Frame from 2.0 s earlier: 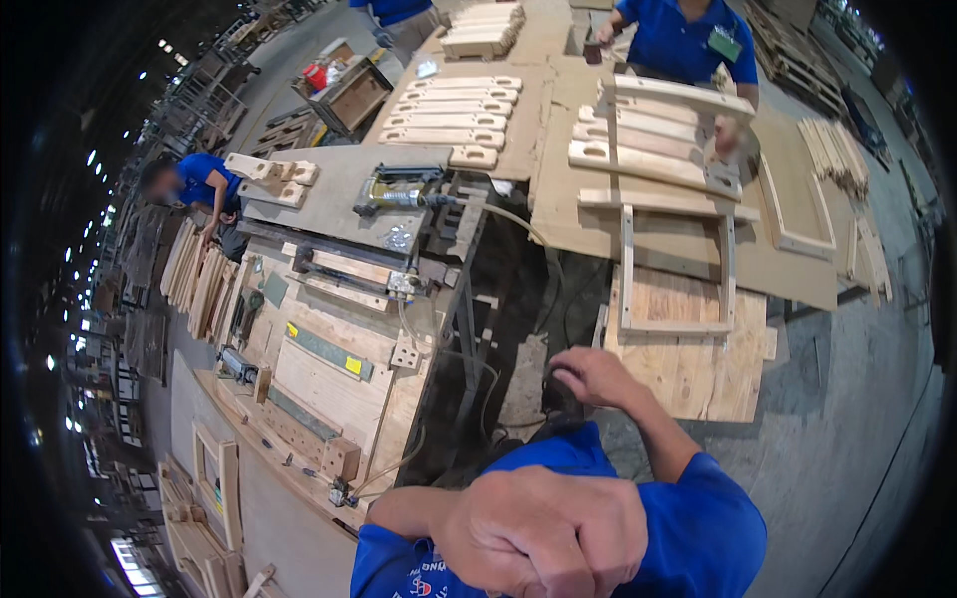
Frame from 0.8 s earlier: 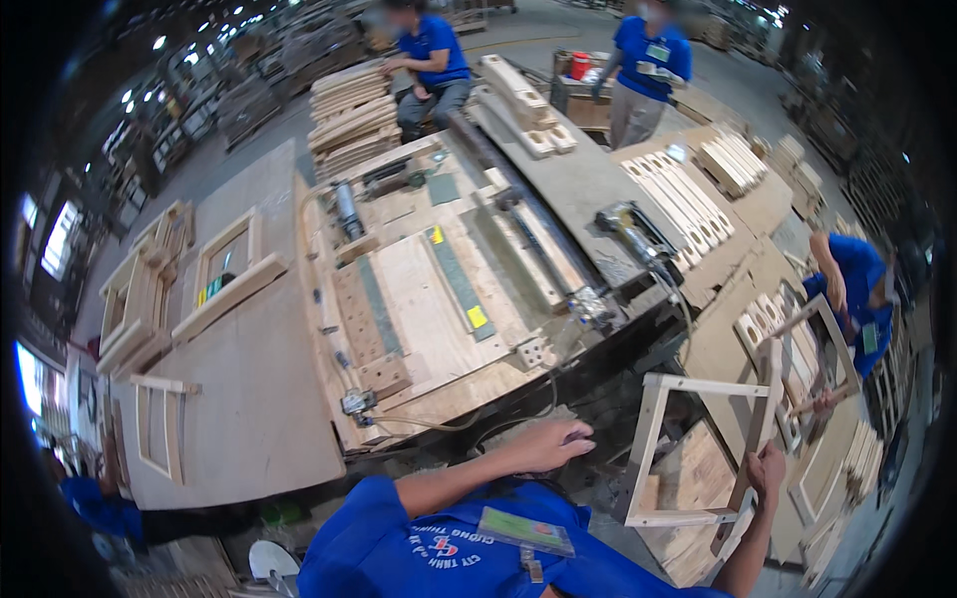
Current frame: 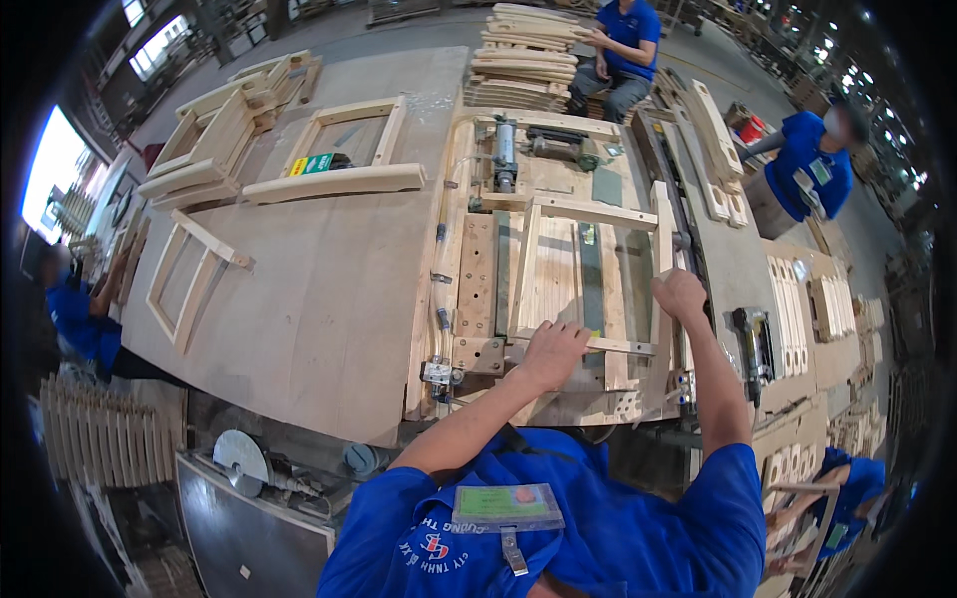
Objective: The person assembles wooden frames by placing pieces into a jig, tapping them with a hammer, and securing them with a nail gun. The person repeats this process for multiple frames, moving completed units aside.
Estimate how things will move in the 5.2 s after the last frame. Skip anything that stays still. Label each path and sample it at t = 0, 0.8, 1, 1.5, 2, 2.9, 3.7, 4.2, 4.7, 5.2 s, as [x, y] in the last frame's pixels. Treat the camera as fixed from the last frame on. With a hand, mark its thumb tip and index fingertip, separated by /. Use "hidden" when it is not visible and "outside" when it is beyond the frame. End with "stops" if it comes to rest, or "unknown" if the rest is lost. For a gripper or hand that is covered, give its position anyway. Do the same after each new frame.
wooden frame with long crossbar: [591, 277] [562, 285] stops
dark mallet: [685, 262] [685, 262] [685, 262] [685, 262] [685, 262] [655, 271] [627, 367] [755, 194] [666, 214] [651, 260]
left hand: [586, 354]/[584, 337] [557, 347]/[554, 338] [559, 346]/[555, 337] [503, 364]/[499, 343] [560, 318]/[558, 313] [568, 311]/[560, 313] [569, 316]/[559, 320] [566, 314]/[555, 317] [568, 312]/[557, 316] [598, 337]/[590, 328]
right hand: [656, 283]/[669, 285] [609, 278]/[626, 285] [612, 290]/[627, 289] [570, 351]/[574, 331] [650, 382]/[664, 360] [651, 297]/[662, 288] [638, 394]/[635, 396] [715, 214]/[689, 226] [658, 247]/[659, 261] [658, 295]/[670, 295]

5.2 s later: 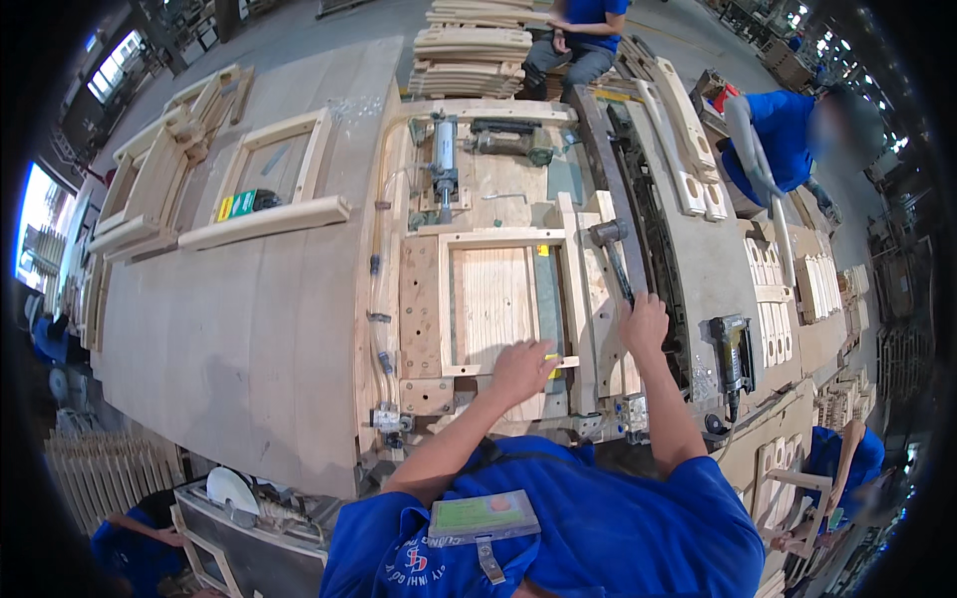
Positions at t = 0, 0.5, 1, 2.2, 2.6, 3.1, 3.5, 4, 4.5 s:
grey and yellow nail gun: [731, 354] [735, 347] [714, 372] [615, 342] [594, 238] [586, 241] [488, 230] [474, 232] [488, 244]
left hand: [557, 359]/[549, 347] [569, 372]/[555, 379] [601, 410]/[598, 401] [609, 364]/[597, 381] [585, 271]/[580, 287] [585, 267]/[581, 283] [507, 257]/[517, 266] [497, 257]/[506, 255] [512, 268]/[521, 267]
right hand: [625, 304]/[638, 302] [724, 359]/[746, 341] [703, 376]/[704, 372] [614, 338]/[612, 340] [592, 232]/[592, 242] [575, 235]/[586, 245] [488, 244]/[493, 223] [475, 246]/[469, 219] [485, 260]/[479, 231]

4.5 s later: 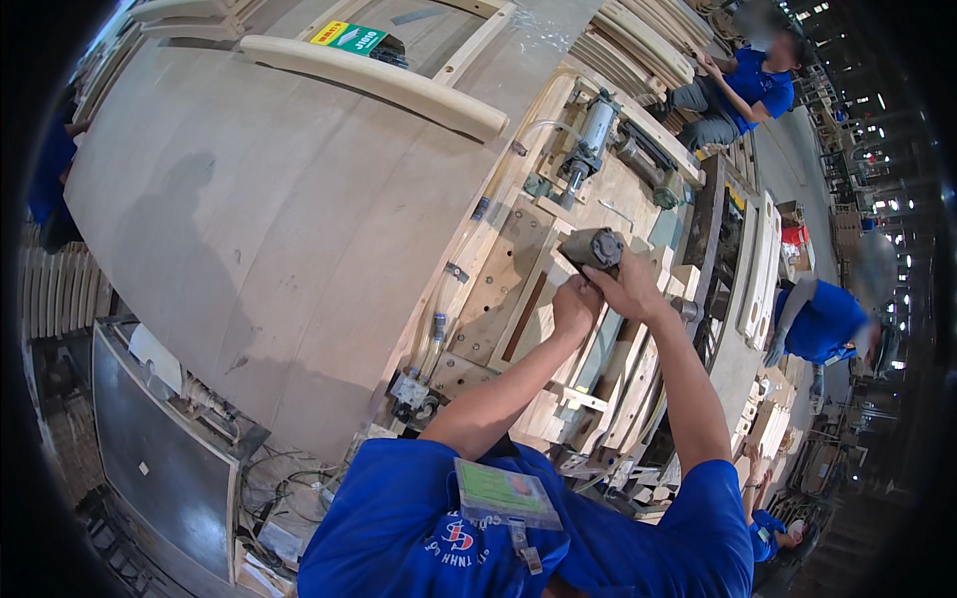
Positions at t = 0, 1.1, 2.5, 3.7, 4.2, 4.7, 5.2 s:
wooden frame with long crossbar: [568, 326] [568, 326] [568, 326] [568, 326] [581, 323] [668, 380] [305, 449]
grey and yellow nail gun: [592, 254] [532, 344] [533, 339] [714, 451] stops
left hand: [587, 283]/[592, 286] [546, 366]/[556, 376] [550, 362]/[559, 374] [540, 390]/[544, 366] [541, 383]/[539, 362] [609, 420]/[608, 386] [402, 449]/[375, 418]
right hand: [589, 273]/[597, 240] [530, 375]/[530, 341] [538, 368]/[546, 324] [633, 470]/[635, 460] [607, 488]/[610, 479] [646, 492]/[642, 484] [590, 449]/[587, 440]

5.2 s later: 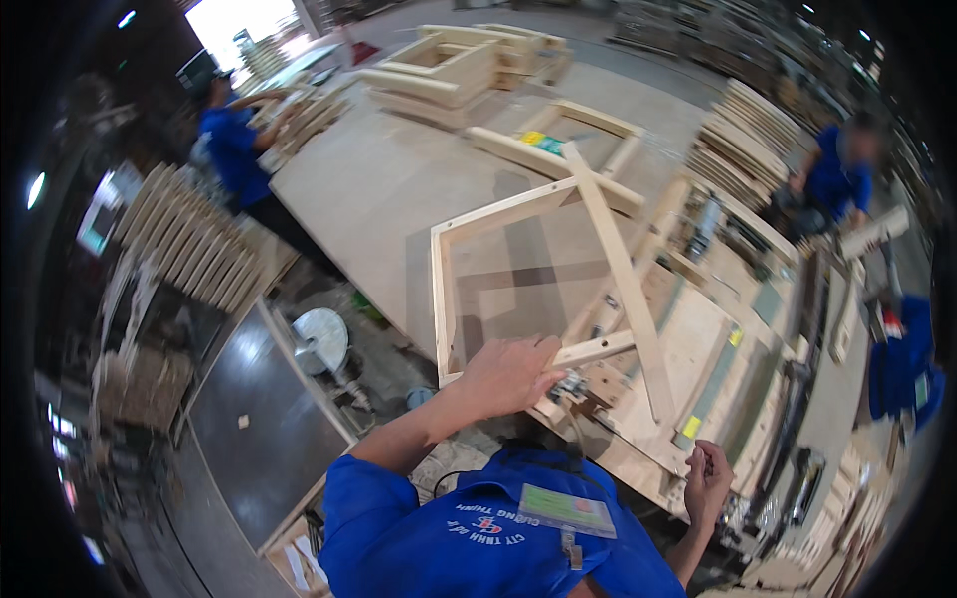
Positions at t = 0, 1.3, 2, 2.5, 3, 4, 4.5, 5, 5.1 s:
wooden frame with long crossbar: [538, 281] [346, 264] [353, 181] [378, 199] [588, 255] [701, 356] stops
left hand: [562, 376]/[547, 355] [611, 378]/[616, 367] [402, 217]/[384, 199] [402, 222]/[391, 206] [506, 348]/[508, 327] [667, 413]/[669, 400] stops
right hand: [697, 451]/[696, 446] [635, 543]/[644, 534] [666, 500]/[670, 490] [619, 474]/[630, 464] [706, 428]/[702, 412] [708, 403]/[730, 392] [745, 490]/[759, 480] [758, 495]/[763, 486] [756, 493]/[760, 484]

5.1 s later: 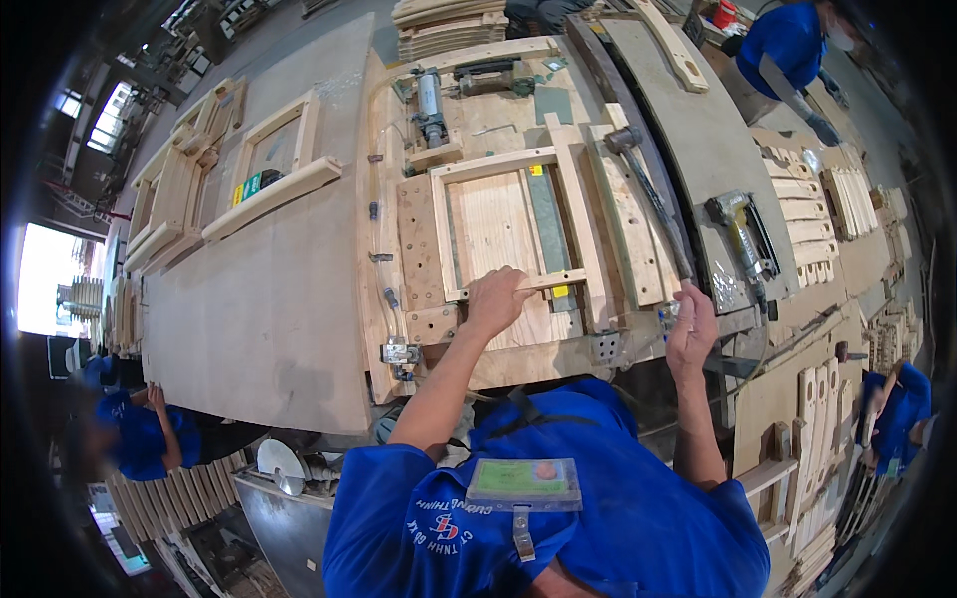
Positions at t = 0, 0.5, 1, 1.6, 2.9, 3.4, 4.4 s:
black nail gun: hidden hidden outside outside [644, 462] [606, 156] [579, 140]
left hand: [534, 290]/[523, 280] [542, 289]/[531, 277] [532, 279]/[514, 261] [693, 350]/[706, 336] [607, 431]/[614, 409] [594, 206]/[586, 196] [584, 189]/[577, 187]
right hand: [687, 296]/[685, 283] [660, 334]/[666, 320] [568, 488]/[578, 484] [490, 584]/[488, 584] [629, 477]/[651, 457] [602, 152]/[599, 156] [589, 125]/[578, 145]

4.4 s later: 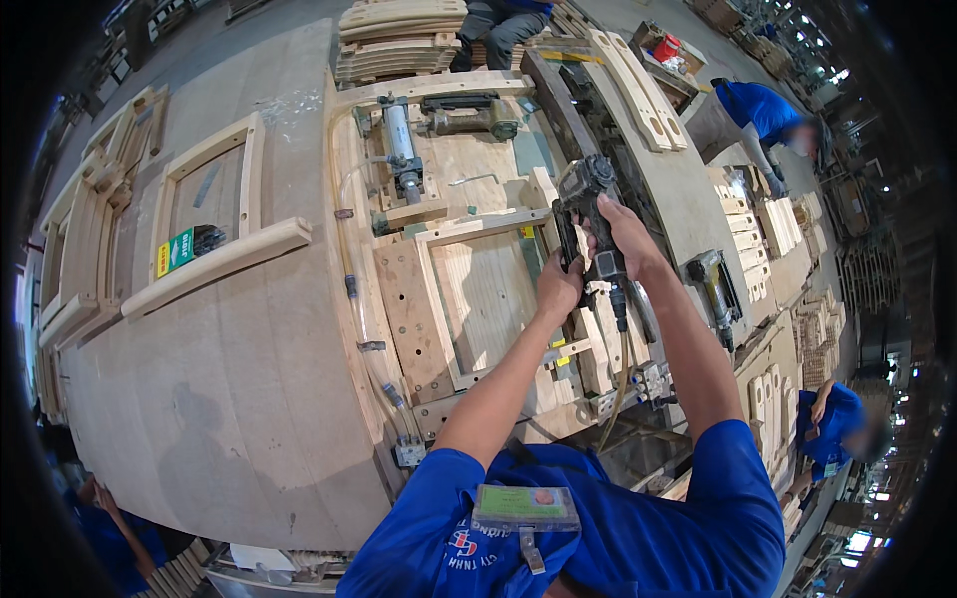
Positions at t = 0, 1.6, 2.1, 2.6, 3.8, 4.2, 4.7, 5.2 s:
wooden frame with long crossbar: [496, 299] [496, 299] [496, 299] [497, 297] [567, 292] [271, 500] [134, 496] hidden
black nail gun: [588, 209] outside outside hidden hidden hidden hidden hidden
left hand: [581, 255]/[566, 248] [629, 419]/[619, 405] [595, 454]/[586, 435] [529, 349]/[518, 317] [597, 377]/[574, 362] [374, 491]/[342, 494] [162, 419]/[140, 422] [546, 435]/[545, 425]
right hand: [600, 195]/[583, 212] outside outside [643, 440]/[666, 424] [699, 345]/[697, 339] [639, 360]/[634, 354] [611, 417]/[607, 409] [633, 492]/[641, 469]

